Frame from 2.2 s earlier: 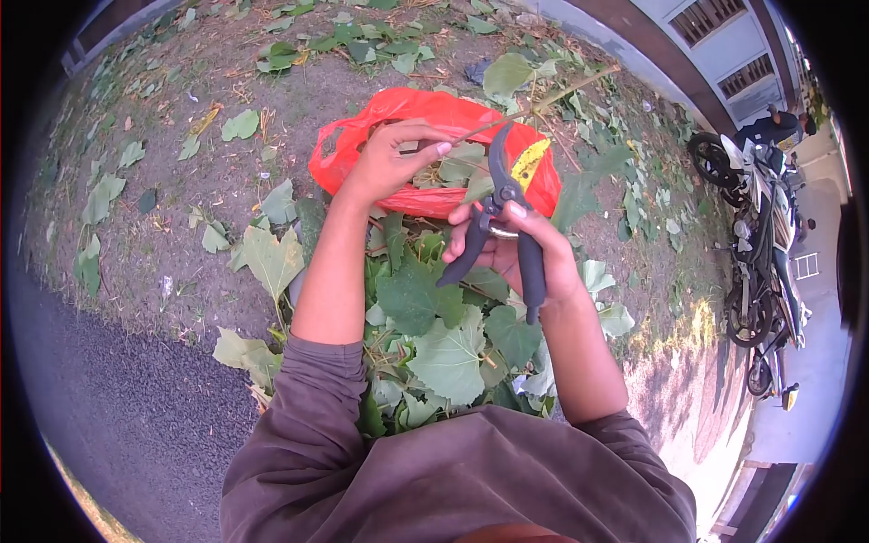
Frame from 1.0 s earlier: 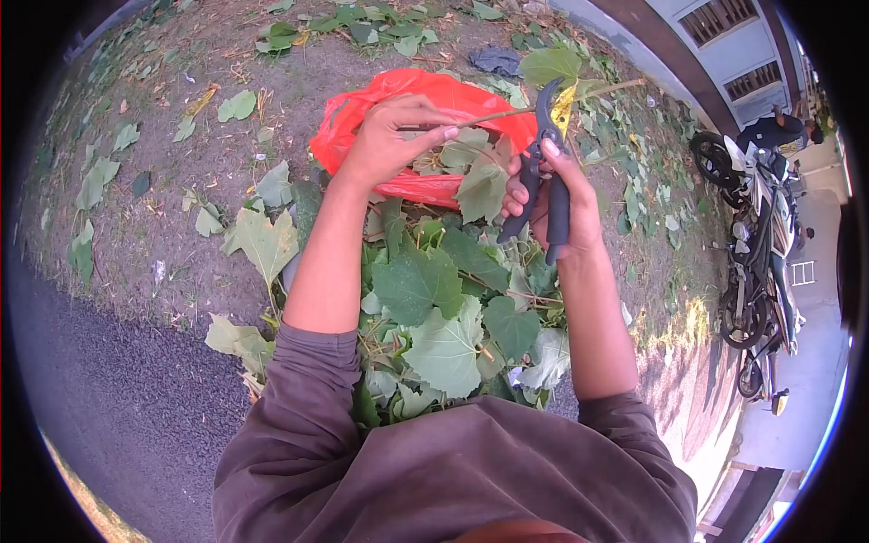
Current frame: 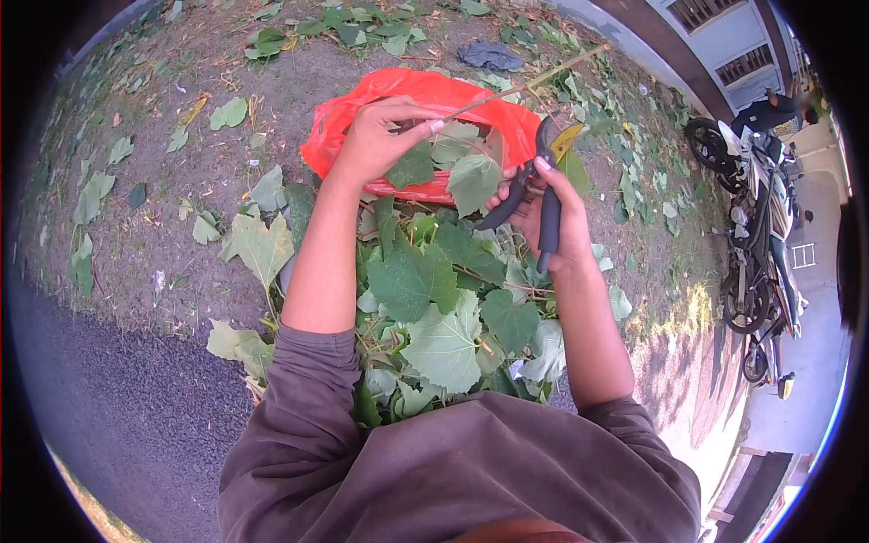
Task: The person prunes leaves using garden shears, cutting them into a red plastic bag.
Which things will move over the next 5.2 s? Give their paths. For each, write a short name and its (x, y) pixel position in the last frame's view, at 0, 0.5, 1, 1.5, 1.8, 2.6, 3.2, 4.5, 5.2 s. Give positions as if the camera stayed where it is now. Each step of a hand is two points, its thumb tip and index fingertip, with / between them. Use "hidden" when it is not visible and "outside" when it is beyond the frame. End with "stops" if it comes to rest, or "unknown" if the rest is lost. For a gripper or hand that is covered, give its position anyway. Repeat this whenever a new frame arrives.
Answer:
garden shears with dark handles and yellow blade: (539, 176) (513, 150) (503, 151) (524, 135) (516, 144) (509, 163) (480, 296) (492, 152) (466, 146)
green vine stem with leaves: (498, 95) (497, 89) (488, 75) (503, 94) (496, 103) (483, 94) (499, 75) (413, 70) (456, 101)
left hand: (437, 128)/(438, 118) (434, 126)/(438, 119) (426, 115)/(435, 112) (431, 128)/(443, 130) (429, 127)/(438, 129) (422, 129)/(432, 133) (440, 113)/(440, 106) (393, 106)/(398, 93) (431, 126)/(430, 105)
right hand: (544, 160)/(508, 175) (532, 131)/(478, 151) (516, 135)/(477, 158) (537, 117)/(482, 139) (525, 121)/(479, 146) (516, 141)/(492, 176) (481, 300)/(463, 327) (477, 152)/(455, 144) (454, 175)/(502, 129)

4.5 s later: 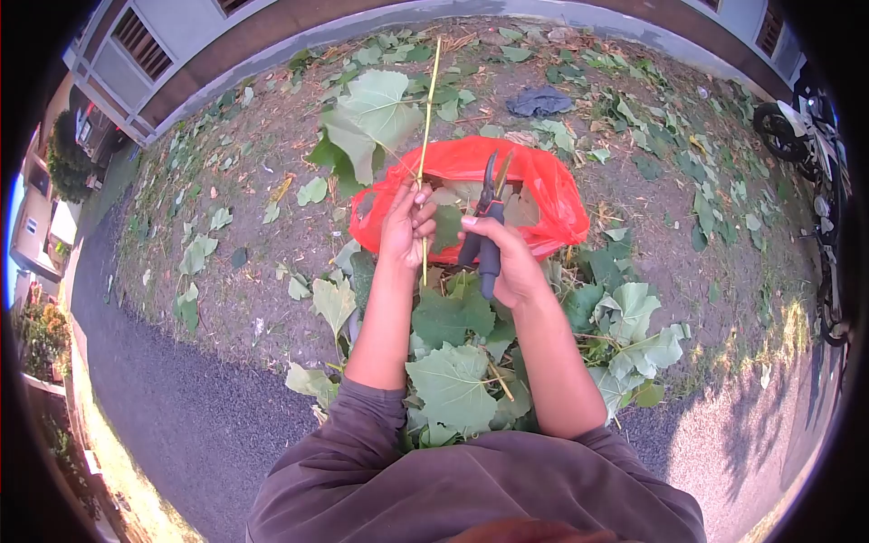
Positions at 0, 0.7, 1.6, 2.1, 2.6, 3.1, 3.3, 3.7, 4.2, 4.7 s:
garden shears with dark handles and yellow blade: (489, 214) (484, 209) (483, 205) (486, 212) (508, 221) (513, 237) (511, 249) (528, 258) (498, 236) (509, 240)
green vine stem with leaves: (424, 152) (467, 170) (465, 171) (457, 185) (446, 181) (452, 175) (451, 170) (452, 166) (430, 144) (481, 189)
left hand: (413, 186)/(416, 174) (448, 198)/(448, 177) (448, 197)/(440, 175) (446, 200)/(443, 184) (439, 194)/(438, 176) (446, 194)/(443, 166) (440, 191)/(442, 170) (440, 193)/(434, 171) (398, 196)/(392, 196) (447, 223)/(440, 222)
right hand: (464, 219)/(463, 212) (479, 237)/(514, 186) (478, 233)/(506, 187) (486, 235)/(503, 197) (492, 240)/(515, 207) (495, 260)/(492, 224) (513, 272)/(483, 246) (535, 283)/(506, 267) (503, 249)/(471, 236) (512, 258)/(479, 242)

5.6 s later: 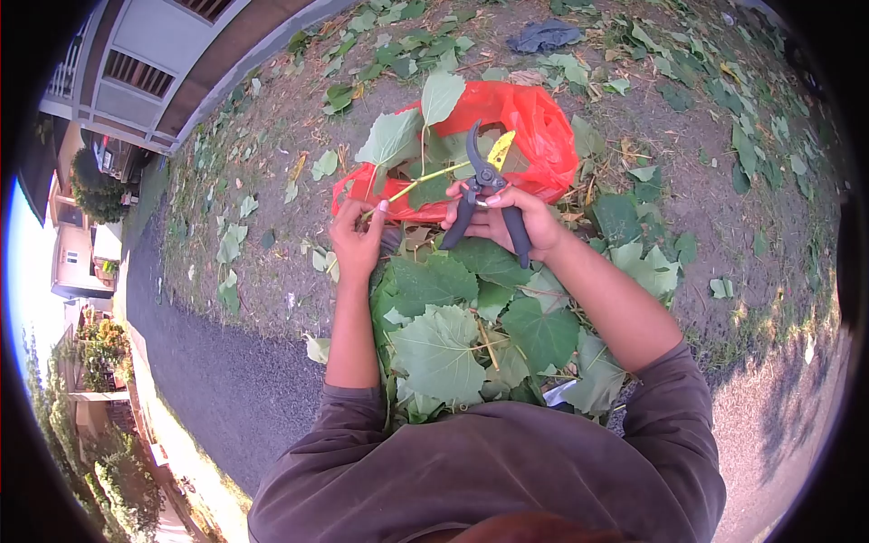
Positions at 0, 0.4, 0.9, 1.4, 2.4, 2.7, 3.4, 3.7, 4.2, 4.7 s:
green vine stem with leaves: (417, 181) (406, 177) (398, 173) (410, 184) (400, 196) (406, 195) (421, 181) (420, 190) (417, 193) (412, 171)
left hand: (383, 205)/(373, 213) (374, 204)/(367, 216) (370, 202)/(363, 212) (374, 207)/(366, 215) (370, 215)/(361, 218) (376, 215)/(368, 216) (383, 206)/(376, 214) (388, 207)/(382, 214) (397, 206)/(393, 209) (443, 169)/(448, 160)
right hand: (493, 198)/(451, 193) (490, 198)/(448, 196) (492, 200)/(446, 194) (496, 217)/(443, 222) (515, 207)/(455, 224) (508, 208)/(459, 224) (486, 179)/(481, 206) (503, 199)/(468, 231) (501, 202)/(490, 239) (488, 192)/(481, 229)

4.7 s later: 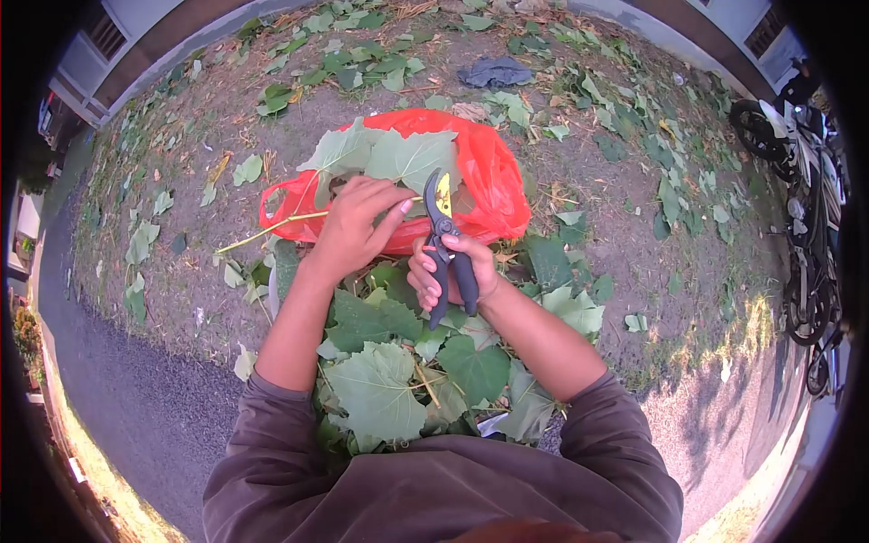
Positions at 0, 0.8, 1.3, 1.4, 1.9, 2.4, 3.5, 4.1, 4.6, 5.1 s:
garden shears with dark handles and yellow blade: (445, 238) (428, 231) (430, 245) (433, 239) (417, 239) (427, 236) stops
green vine stem with leaves: (364, 201) (306, 208) (315, 216) (316, 213) (318, 219) (326, 226) (330, 223) stops
left hand: (398, 204)/(405, 195) (356, 191)/(361, 171) (360, 192)/(363, 174) (364, 193)/(369, 175) (380, 211)/(387, 195) (389, 225)/(400, 207) (393, 219)/(398, 206) (387, 209)/(391, 194) (391, 218)/(400, 203) (386, 209)/(391, 194)
right hand: (443, 235)/(430, 271) (450, 225)/(406, 240) (436, 219)/(408, 254) (441, 210)/(413, 240) (422, 230)/(394, 232) (418, 244)/(403, 231) (415, 239)/(397, 222) stops

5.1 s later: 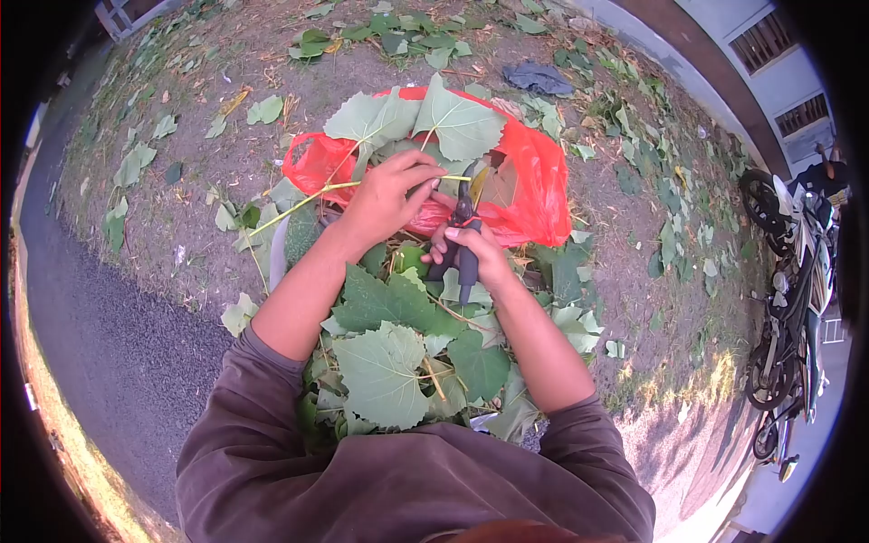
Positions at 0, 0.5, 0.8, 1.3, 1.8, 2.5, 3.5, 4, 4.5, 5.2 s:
left hand: (430, 187)/(441, 173) (430, 192)/(449, 179) (429, 192)/(450, 180) (429, 181)/(436, 167) (432, 191)/(444, 178) (427, 183)/(437, 168) (431, 175)/(426, 161) (441, 193)/(441, 177) (429, 177)/(425, 161) (437, 188)/(435, 172)

